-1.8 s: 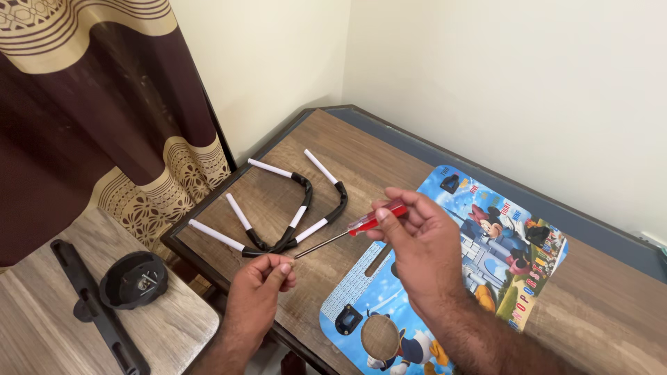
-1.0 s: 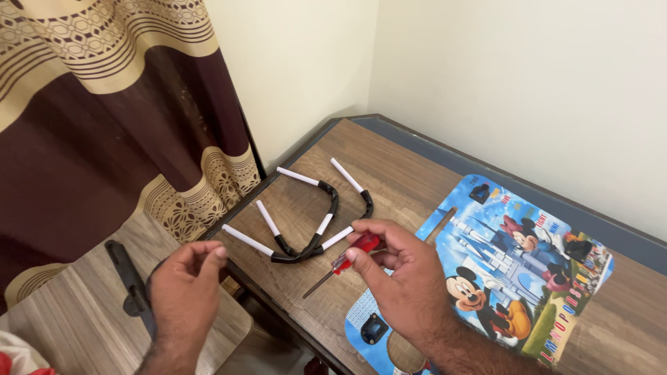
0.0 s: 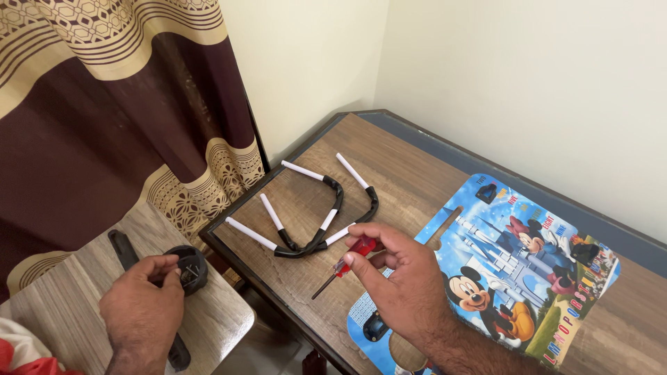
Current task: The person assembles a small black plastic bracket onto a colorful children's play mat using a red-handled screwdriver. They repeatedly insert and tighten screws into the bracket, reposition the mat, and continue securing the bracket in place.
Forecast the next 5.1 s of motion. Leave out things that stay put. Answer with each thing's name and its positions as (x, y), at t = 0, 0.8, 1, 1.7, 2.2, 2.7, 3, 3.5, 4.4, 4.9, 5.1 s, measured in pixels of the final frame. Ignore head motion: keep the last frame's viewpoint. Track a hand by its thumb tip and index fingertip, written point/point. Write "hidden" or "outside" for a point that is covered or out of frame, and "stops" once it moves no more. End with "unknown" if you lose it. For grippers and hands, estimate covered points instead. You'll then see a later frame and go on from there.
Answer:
red-handled screwdriver: (347, 264) (402, 268) (431, 282) (493, 318) (527, 300) (552, 273) (552, 279) hidden hidden hidden hidden
Mickey Mouse play mat board: (488, 283) (488, 283) (488, 283) (488, 283) (505, 288) (499, 272) (491, 280) (488, 279) (517, 288) (522, 297) (523, 304)
left hand: (177, 276)/(174, 270) (288, 248)/(283, 236) (331, 280)/(325, 271) (372, 332)/(353, 300) (390, 329)/(374, 308) (381, 325)/(361, 308) (384, 324)/(362, 319) (383, 320)/(361, 321) (397, 275)/(377, 263) (413, 279)/(395, 259) (412, 261)/(405, 253)
right hand: (350, 258)/(351, 236) (409, 262)/(413, 242) (439, 273)/(443, 255) (507, 308)/(506, 294) (542, 285)/(541, 276) (564, 261)/(562, 258) (566, 250)/(570, 243) (564, 265)/(581, 246) (604, 317)/(642, 317) (602, 344)/(641, 354) (587, 355)/(654, 373)

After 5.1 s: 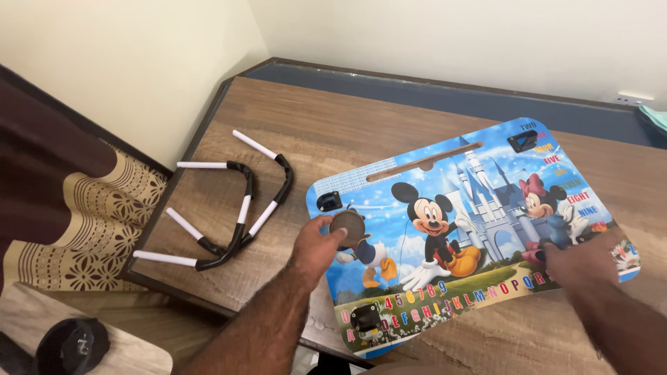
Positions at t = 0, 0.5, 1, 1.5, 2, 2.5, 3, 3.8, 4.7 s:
Mickey Mouse play mat board: (469, 227) (475, 227) (469, 226) (475, 231) (468, 251) (463, 250) (458, 253) (453, 254) (450, 250)
left hand: (346, 230)/(341, 221) (387, 339)/(335, 275) (380, 332)/(334, 279) (375, 327)/(333, 275) (354, 318)/(324, 264) (342, 300)/(324, 259) (335, 310)/(330, 281) (332, 306)/(319, 287) (327, 302)/(318, 284)
right hand: (546, 247)/(609, 240) (444, 255)/(485, 214) (440, 257)/(487, 212) (443, 260)/(497, 223) (463, 294)/(440, 280) (454, 299)/(436, 282) (428, 244)/(427, 251) (342, 282)/(346, 264) (343, 275)/(345, 256)

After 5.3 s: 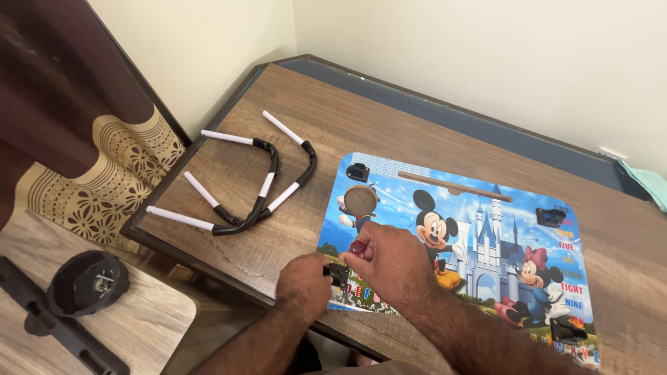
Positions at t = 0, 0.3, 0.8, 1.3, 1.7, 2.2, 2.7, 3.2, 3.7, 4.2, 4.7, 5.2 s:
red-handled screwdriver: (359, 250) (349, 253) (354, 251) (351, 251) (349, 252) (350, 251) (350, 251) (353, 248) (349, 248) stops
left hand: (330, 280)/(325, 265) (335, 240)/(345, 234) (354, 246)/(363, 236) (351, 260)/(351, 242) (357, 256)/(350, 242) (361, 257)/(349, 245) (347, 253)/(352, 244) (342, 245)/(356, 248) (344, 246)/(353, 254) (344, 246)/(348, 226) (343, 246)/(347, 243) (340, 251)/(345, 249)
right hand: (346, 262)/(364, 252) (340, 267)/(357, 257) (345, 260)/(349, 247) (352, 273)/(337, 260) (355, 267)/(346, 253) (352, 265)/(354, 254) (348, 265)/(338, 253) (344, 260)/(353, 249) (344, 263)/(346, 247) (347, 262)/(333, 244) (349, 258)/(351, 246) (341, 276)/(355, 255)

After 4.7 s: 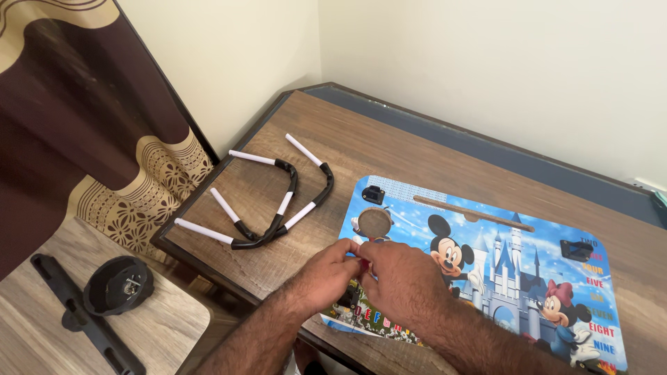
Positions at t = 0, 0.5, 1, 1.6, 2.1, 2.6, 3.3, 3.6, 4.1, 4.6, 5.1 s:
red-handled screwdriver: (364, 265) (362, 268) (363, 270) (363, 264) (357, 266) (353, 263) (353, 270) (356, 278) (359, 269) stops
left hand: (359, 264)/(364, 261) (356, 269)/(361, 268) (360, 275)/(365, 273) (359, 268)/(361, 275) (362, 276)/(362, 264) (351, 278)/(357, 251) (360, 289)/(366, 272) (357, 286)/(362, 278) (359, 292)/(360, 282) (359, 290)/(365, 272) (360, 282)/(360, 284)
right hand: (364, 276)/(366, 265) (356, 294)/(370, 273) (364, 289)/(368, 275) (357, 285)/(374, 264) (361, 274)/(350, 265) (361, 276)/(348, 251) (356, 278)/(355, 270) (369, 289)/(357, 280) (346, 278)/(371, 274) (353, 284)/(347, 271) (338, 280)/(362, 253)

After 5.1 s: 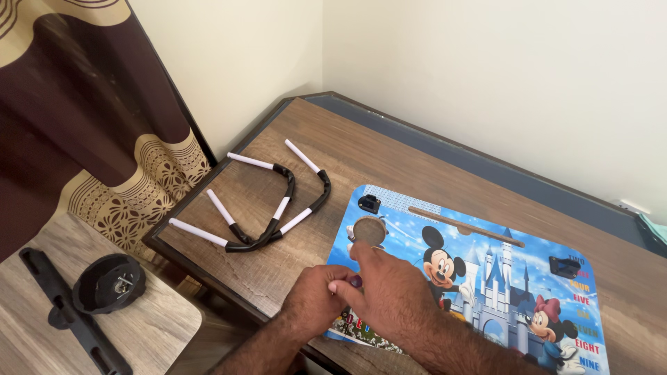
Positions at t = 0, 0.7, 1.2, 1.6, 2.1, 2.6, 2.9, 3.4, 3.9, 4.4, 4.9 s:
left hand: (356, 291)/(356, 293) (352, 296)/(359, 283) (353, 298)/(354, 286) (350, 295)/(355, 286) (356, 297)/(353, 286) (358, 297)/(359, 278) (360, 299)/(358, 289) (359, 303)/(354, 288) (357, 303)/(361, 286) stops
right hand: (335, 288)/(360, 262) (353, 293)/(350, 285) (341, 285)/(365, 279) (353, 293)/(344, 281) (349, 295)/(363, 282) (353, 299)/(346, 275) (352, 300)/(366, 286) (359, 301)/(347, 284) (357, 302)/(349, 290) (348, 298)/(356, 286) (358, 299)/(355, 282)

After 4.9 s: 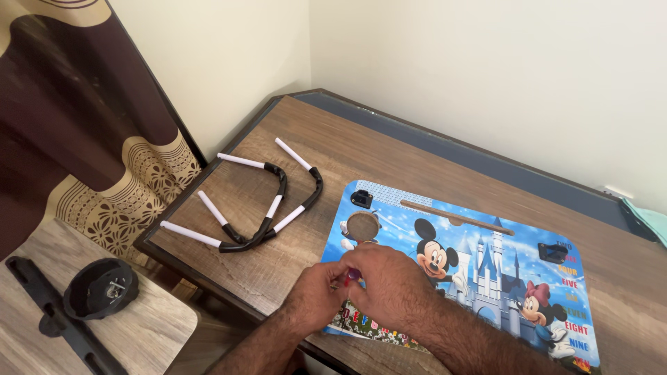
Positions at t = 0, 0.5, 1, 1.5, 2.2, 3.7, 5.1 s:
red-handled screwdriver: (351, 276) (355, 270) (362, 273) (356, 282) (354, 277) (347, 237) (304, 246)
left hand: (352, 293)/(353, 282) (346, 303)/(346, 280) (340, 305)/(338, 291) (339, 300)/(338, 289) (347, 296)/(343, 288) (304, 272)/(305, 269) (116, 293)/(111, 285)
right hand: (351, 292)/(348, 275) (353, 282)/(351, 269) (348, 284)/(357, 276) (359, 291)/(351, 284) (350, 291)/(355, 281) (358, 238)/(361, 234) (316, 241)/(316, 242)

